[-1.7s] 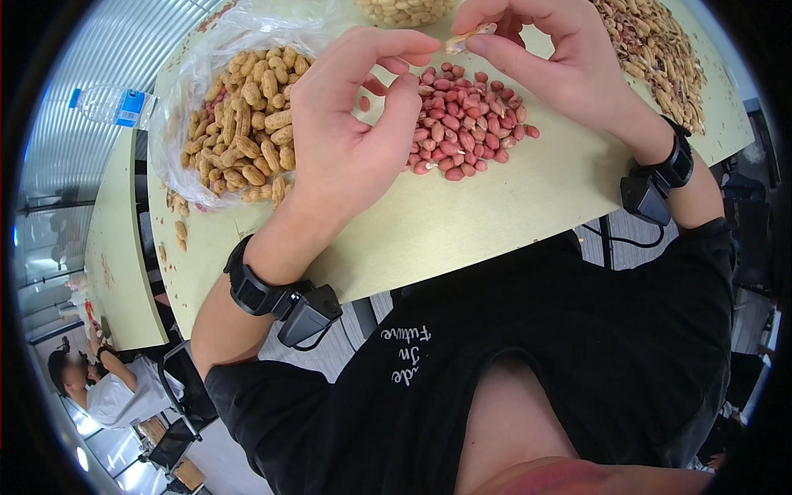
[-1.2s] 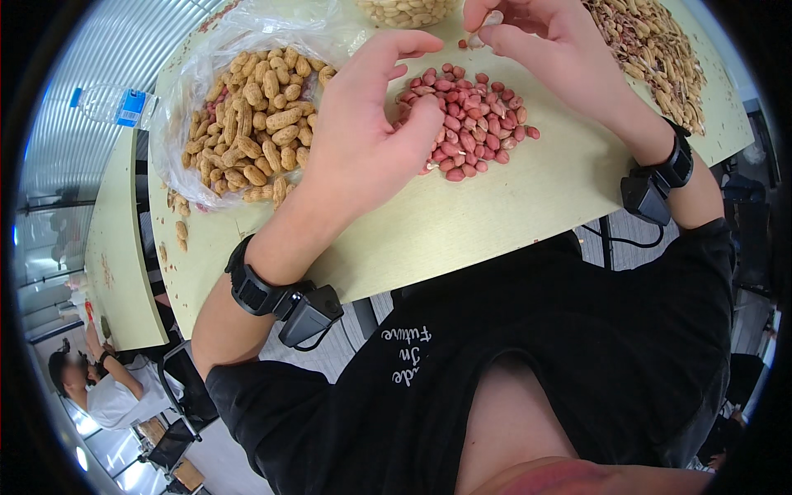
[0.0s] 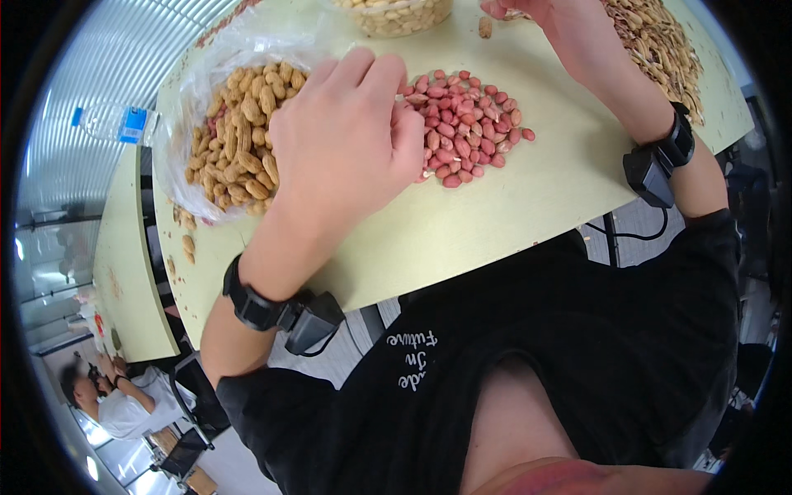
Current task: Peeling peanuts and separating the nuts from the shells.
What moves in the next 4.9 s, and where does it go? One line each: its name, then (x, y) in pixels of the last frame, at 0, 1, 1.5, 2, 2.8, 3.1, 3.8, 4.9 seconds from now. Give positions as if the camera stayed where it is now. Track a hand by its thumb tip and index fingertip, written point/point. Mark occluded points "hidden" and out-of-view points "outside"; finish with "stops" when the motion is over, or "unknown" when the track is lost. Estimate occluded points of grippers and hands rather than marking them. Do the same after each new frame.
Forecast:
left hand: (386, 100)/(388, 89) (382, 105)/(386, 97) (422, 150)/(456, 128) (438, 177)/(475, 169) (452, 176)/(478, 168) (477, 181)/(486, 177) (478, 215)/(469, 205) (481, 220)/(467, 209)
right hand: outside outside outside outside outside outside (228, 101)/(227, 109) (203, 118)/(199, 104)

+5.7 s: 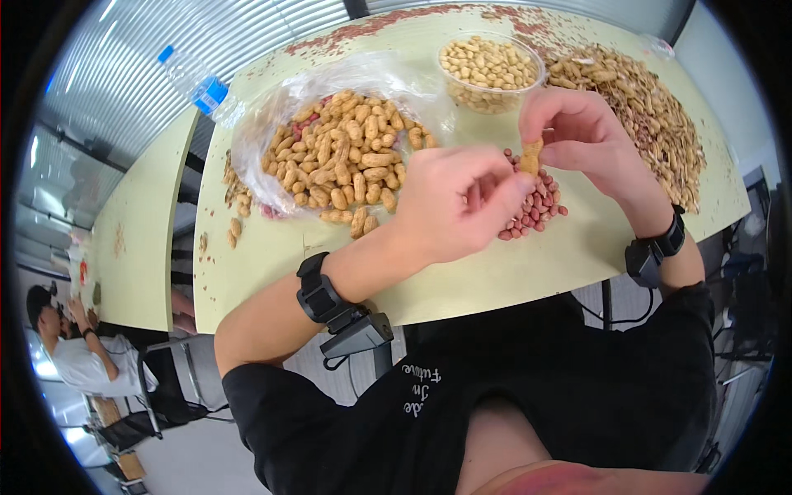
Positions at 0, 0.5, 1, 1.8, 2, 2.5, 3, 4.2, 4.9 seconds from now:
whole peanut in shell: (530, 157) (502, 146) (496, 137) (492, 138) (490, 137) (503, 158) (497, 149) (496, 153) (510, 158)
left hand: (525, 186)/(509, 192) (501, 154)/(493, 144) (497, 144)/(492, 121) (501, 145)/(501, 126) (501, 145)/(502, 124) (504, 162)/(514, 144) (500, 147)/(515, 134) (509, 160)/(519, 144) (513, 171)/(516, 151)
right hand: (545, 152)/(532, 132) (532, 161)/(533, 141) (518, 153)/(514, 126) (518, 145)/(514, 132) (519, 143)/(517, 130) (501, 183)/(486, 134) (499, 175)/(491, 121) (507, 182)/(486, 125) (510, 177)/(498, 125)

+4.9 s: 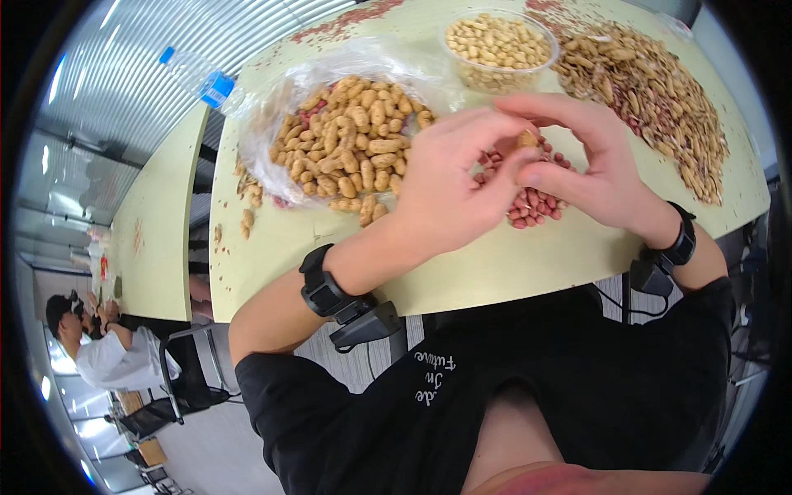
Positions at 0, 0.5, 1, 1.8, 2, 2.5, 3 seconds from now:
whole peanut in shell: (527, 140) hidden hidden (356, 43) stops
left hand: (526, 156)/(529, 134) (462, 132)/(449, 118) (294, 93)/(304, 76) (297, 131)/(302, 117) (288, 135)/(290, 123) (291, 127)/(287, 118) (458, 129)/(472, 105)
right hand: (523, 163)/(508, 106) (543, 117)/(535, 103) (540, 114)/(540, 111) (537, 125)/(541, 126) (536, 128)/(539, 130) (533, 134)/(539, 133) (518, 152)/(518, 106)

